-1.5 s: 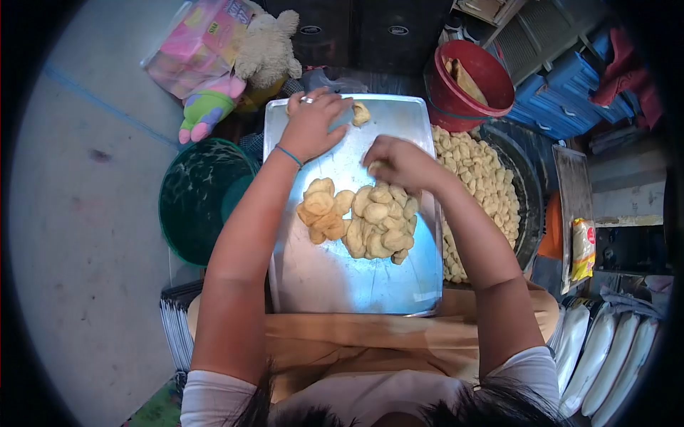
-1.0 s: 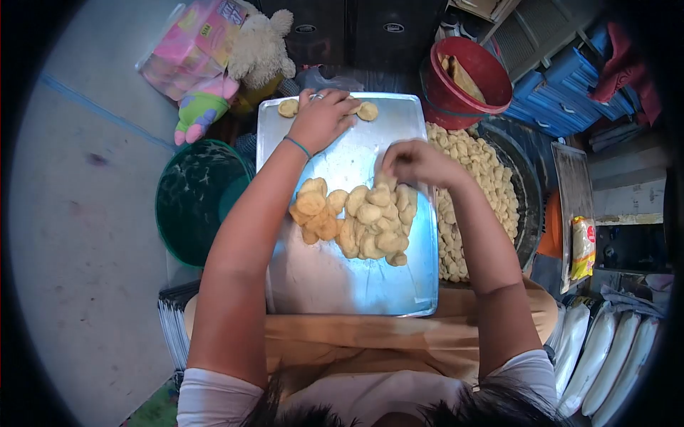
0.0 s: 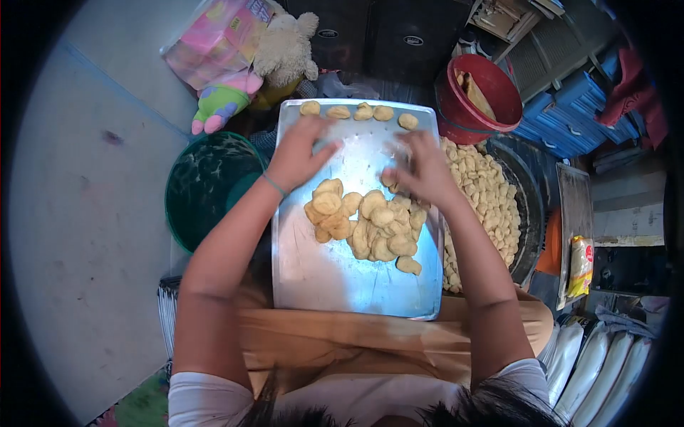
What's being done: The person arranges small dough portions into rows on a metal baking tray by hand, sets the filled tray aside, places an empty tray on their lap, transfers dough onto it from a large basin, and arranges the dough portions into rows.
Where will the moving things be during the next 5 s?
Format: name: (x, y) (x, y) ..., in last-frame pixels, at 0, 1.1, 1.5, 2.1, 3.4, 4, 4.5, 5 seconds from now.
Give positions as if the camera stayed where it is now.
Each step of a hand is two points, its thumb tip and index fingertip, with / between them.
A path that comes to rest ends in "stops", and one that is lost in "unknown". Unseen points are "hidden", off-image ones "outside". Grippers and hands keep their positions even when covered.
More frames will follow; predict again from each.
small dough portion: hidden (363, 142) (365, 133) (386, 137) stops
small dough portion: hidden hidden (343, 188) hidden (360, 128) stops
small dough portion: hidden hidden hidden (427, 178) (411, 139) stops
small dough portion: hidden hidden hidden hidden (299, 146) (313, 147) stops
small dough portion: hidden hidden hidden hidden (339, 170) (352, 154) (358, 157) (388, 153)
left hand: (334, 148)/(334, 125) (332, 142)/(336, 126) (342, 144)/(344, 124) (380, 147)/(384, 134) (302, 156)/(296, 138) (307, 159)/(308, 147) (349, 165)/(356, 148) (374, 164)/(382, 154)
right hand: (389, 172)/(396, 134) (370, 137)/(373, 130) (342, 197)/(337, 180) (422, 186)/(419, 175) (346, 169)/(340, 155) (361, 162)/(357, 146) (388, 170)/(388, 157) (376, 200)/(377, 184)

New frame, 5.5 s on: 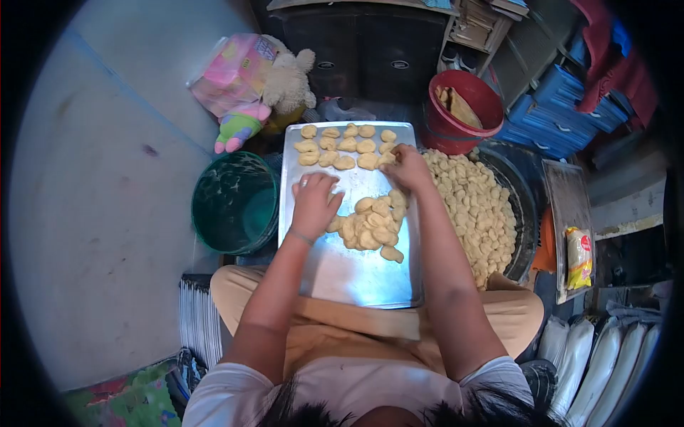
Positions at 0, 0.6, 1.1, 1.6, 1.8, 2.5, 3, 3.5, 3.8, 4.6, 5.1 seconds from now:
small dough portion: hidden (310, 193) (310, 189) (310, 170) (311, 170) (308, 171) stops
small dough portion: hidden (328, 198) (328, 198) (328, 198) (328, 198) (328, 198) (355, 179) (370, 170) stops
small dough portion: hidden hidden hidden hidden hidden hidden (376, 203) (381, 181) (385, 180) (390, 173) (390, 173)
small dough portion: hidden hidden hidden hidden hidden hidden hidden hidden hidden (315, 227) (308, 209)
small dough portion: hidden hidden hidden hidden hidden hidden hidden hidden hidden (396, 205) (352, 195)
left hand: (341, 196)/(337, 182) (316, 198)/(312, 186) (317, 195)/(314, 181) (310, 177)/(310, 165) (312, 176)/(310, 166) (318, 180)/(318, 168) (349, 191)/(354, 173) (359, 186)/(360, 175) (367, 177)/(370, 169) (319, 236)/(320, 221) (314, 202)/(318, 187)
right hand: (384, 167)/(393, 153) (386, 167)/(392, 142) (361, 163)/(373, 143) (341, 169)/(342, 156) (327, 168)/(322, 156) (326, 207)/(325, 189) (375, 201)/(373, 194) (377, 177)/(377, 171) (384, 186)/(382, 171) (398, 209)/(396, 200) (349, 197)/(349, 186)

